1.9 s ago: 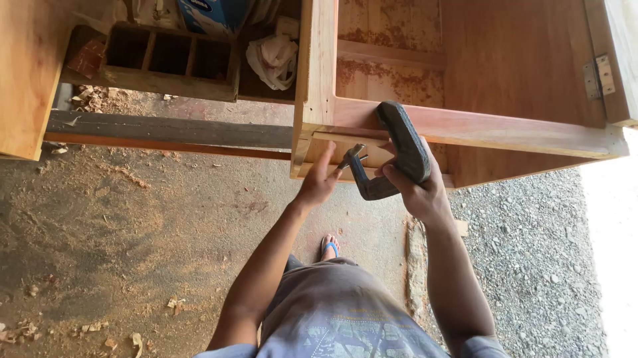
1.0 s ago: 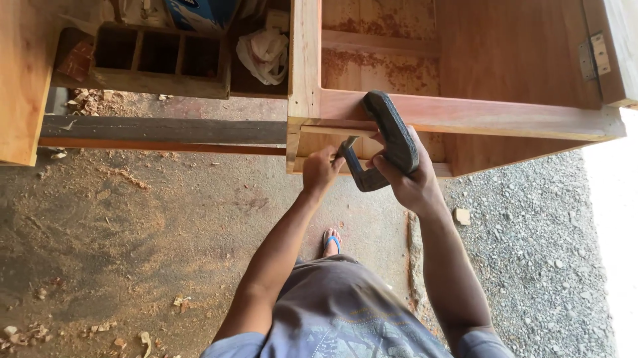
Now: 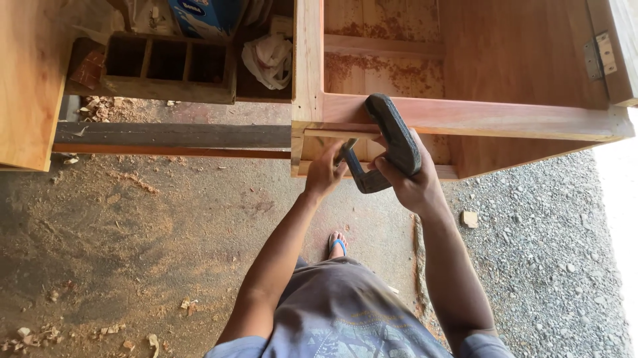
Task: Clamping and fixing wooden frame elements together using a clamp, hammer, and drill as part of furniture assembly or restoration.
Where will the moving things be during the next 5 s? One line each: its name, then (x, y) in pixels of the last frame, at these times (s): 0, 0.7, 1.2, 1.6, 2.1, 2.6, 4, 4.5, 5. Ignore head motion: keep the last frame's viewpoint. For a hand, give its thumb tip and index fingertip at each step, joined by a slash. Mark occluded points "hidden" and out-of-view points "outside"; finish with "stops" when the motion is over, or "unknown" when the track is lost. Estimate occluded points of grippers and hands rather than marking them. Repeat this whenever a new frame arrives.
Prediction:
left hand: (348, 160)/(342, 144) (346, 161)/(342, 160) (348, 159)/(337, 154) (347, 160)/(345, 144) (349, 153)/(343, 152) (345, 156)/(347, 151) (346, 153)/(333, 140) (326, 158)/(326, 165) (323, 160)/(323, 156)

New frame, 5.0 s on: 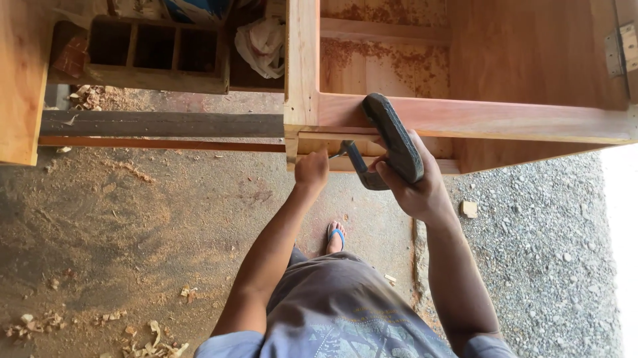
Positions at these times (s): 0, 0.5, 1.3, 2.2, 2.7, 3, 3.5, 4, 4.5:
left hand: (321, 157)/(322, 152) (344, 157)/(340, 139) (343, 152)/(341, 150) (343, 154)/(340, 152) (345, 155)/(344, 152) (347, 156)/(344, 149) (345, 153)/(336, 139) (346, 153)/(339, 150) (347, 157)/(344, 150)

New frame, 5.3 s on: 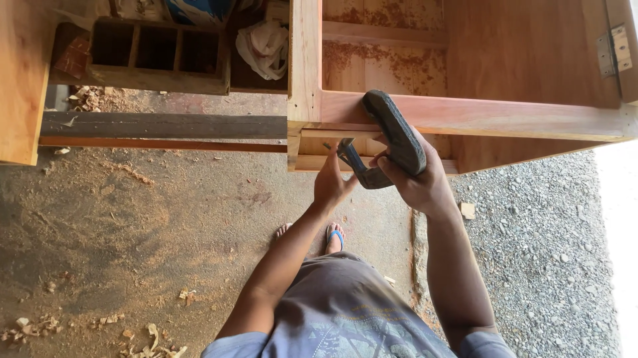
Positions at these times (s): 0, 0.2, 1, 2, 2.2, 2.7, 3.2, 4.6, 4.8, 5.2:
left hand: (363, 174)/(335, 143) (347, 163)/(332, 141) (348, 152)/(339, 140) (347, 140)/(350, 119) (347, 146)/(347, 122) (360, 145)/(352, 119) (349, 133)/(350, 116) (359, 136)/(350, 83) (357, 154)/(357, 116) (339, 160)/(336, 143)
right hand: (381, 160)/(383, 136) (380, 161)/(381, 134) (379, 162)/(381, 132) (380, 162)/(381, 130) (379, 163)/(381, 136) (376, 157)/(380, 140) (374, 174)/(381, 159) (373, 171)/(380, 162) (373, 171)/(378, 161) (373, 166)/(380, 159)

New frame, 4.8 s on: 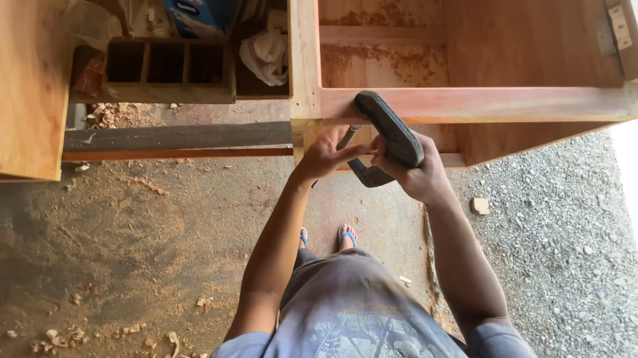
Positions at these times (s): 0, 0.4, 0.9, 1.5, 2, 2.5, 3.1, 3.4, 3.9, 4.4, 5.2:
black metal C-clamp: (401, 144) (406, 146) (407, 146) (407, 149) (405, 148) (407, 149) (391, 128) (397, 130) (418, 132) (420, 138) (418, 138)
small wooden block: hidden hidden hidden (377, 87) (377, 87) (377, 87) (377, 87) (374, 84) (329, 138) (330, 139) (335, 159)
left hand: (360, 149)/(358, 112) (344, 158)/(341, 141) (347, 155)/(342, 150) (328, 157)/(332, 136) (348, 161)/(338, 162) (343, 158)/(338, 151) (369, 112)/(367, 104) (407, 88)/(405, 80) (332, 142)/(328, 137) (315, 163)/(340, 155) (331, 181)/(317, 155)
right hand: (376, 162)/(380, 153) (375, 158)/(382, 150) (373, 155)/(378, 149) (375, 157)/(379, 150) (373, 155)/(378, 149) (374, 155)/(378, 148) (368, 135)/(370, 137) (377, 140)/(376, 136) (397, 145)/(395, 140) (403, 151)/(404, 148) (397, 152)/(397, 149)

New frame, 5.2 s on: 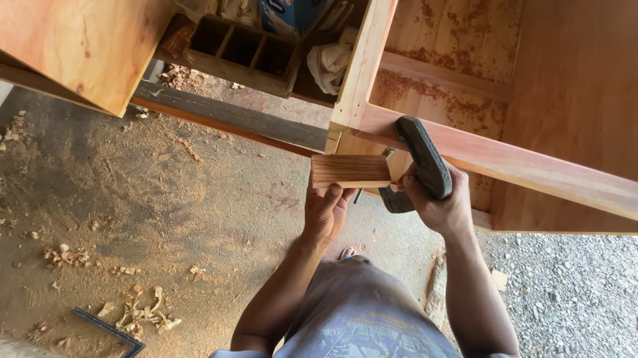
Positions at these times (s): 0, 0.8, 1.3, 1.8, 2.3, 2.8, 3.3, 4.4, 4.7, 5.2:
black metal C-clamp: (430, 172) (432, 171) (429, 171) (431, 171) (457, 192) (465, 198) (449, 194) (422, 170) (420, 172) (428, 175)
small wooden block: (351, 171) (277, 194) (279, 197) (307, 194) (387, 160) (382, 147) stops
left hand: (337, 187)/(333, 160) (260, 182)/(288, 167) (266, 183)/(294, 174) (292, 185)/(310, 185) (369, 158)/(367, 157) (379, 150)/(373, 131) (382, 148)/(378, 134) (380, 152)/(383, 141) (372, 148)/(376, 126) (370, 173)/(368, 150)
right hand: (406, 179)/(407, 176) (404, 179)/(407, 174) (401, 178)/(404, 172) (403, 171)/(407, 170) (457, 198)/(440, 182) (468, 205)/(448, 198) (446, 202)/(431, 194) (412, 171)/(401, 173) (401, 169)/(399, 165) (400, 169)/(395, 173)

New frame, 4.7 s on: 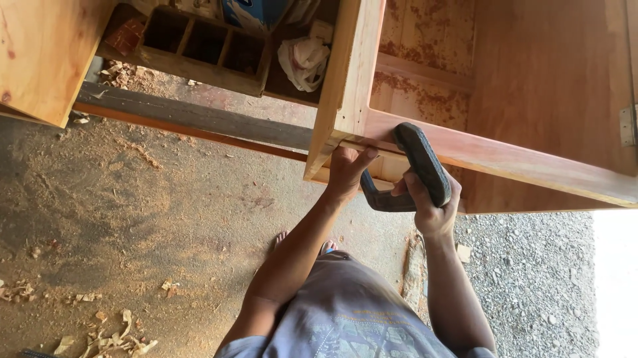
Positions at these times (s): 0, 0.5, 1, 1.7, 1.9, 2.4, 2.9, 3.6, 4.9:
left hand: (373, 152)/(372, 128) (367, 175)/(363, 152) (381, 162)/(361, 163) (382, 161)/(372, 154) (381, 160)/(371, 158) (385, 170)/(368, 174) (382, 154)/(388, 145) (375, 163)/(367, 156) (380, 161)/(377, 152)

